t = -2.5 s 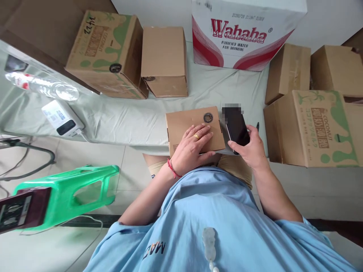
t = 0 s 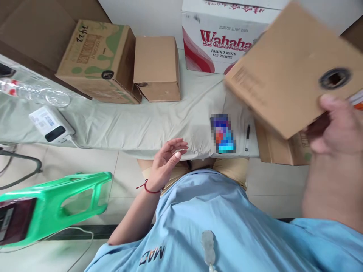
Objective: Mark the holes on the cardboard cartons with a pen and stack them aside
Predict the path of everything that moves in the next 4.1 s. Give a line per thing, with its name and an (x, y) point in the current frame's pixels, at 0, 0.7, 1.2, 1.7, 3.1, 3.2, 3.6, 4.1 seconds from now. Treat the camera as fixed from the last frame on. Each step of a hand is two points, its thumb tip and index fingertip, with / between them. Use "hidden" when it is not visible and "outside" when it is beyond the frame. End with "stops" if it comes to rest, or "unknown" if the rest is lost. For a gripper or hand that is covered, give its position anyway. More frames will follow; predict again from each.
small plain brown taped carton: (157, 67) (157, 67) (160, 66) (162, 90) (179, 129) (178, 130) stops
left hand: (180, 153)/(182, 142) (171, 141)/(170, 142) (174, 73)/(136, 52) (181, 110)/(143, 75) (163, 161)/(160, 150) (161, 158)/(157, 151) (157, 156)/(158, 155) (147, 157)/(159, 147)

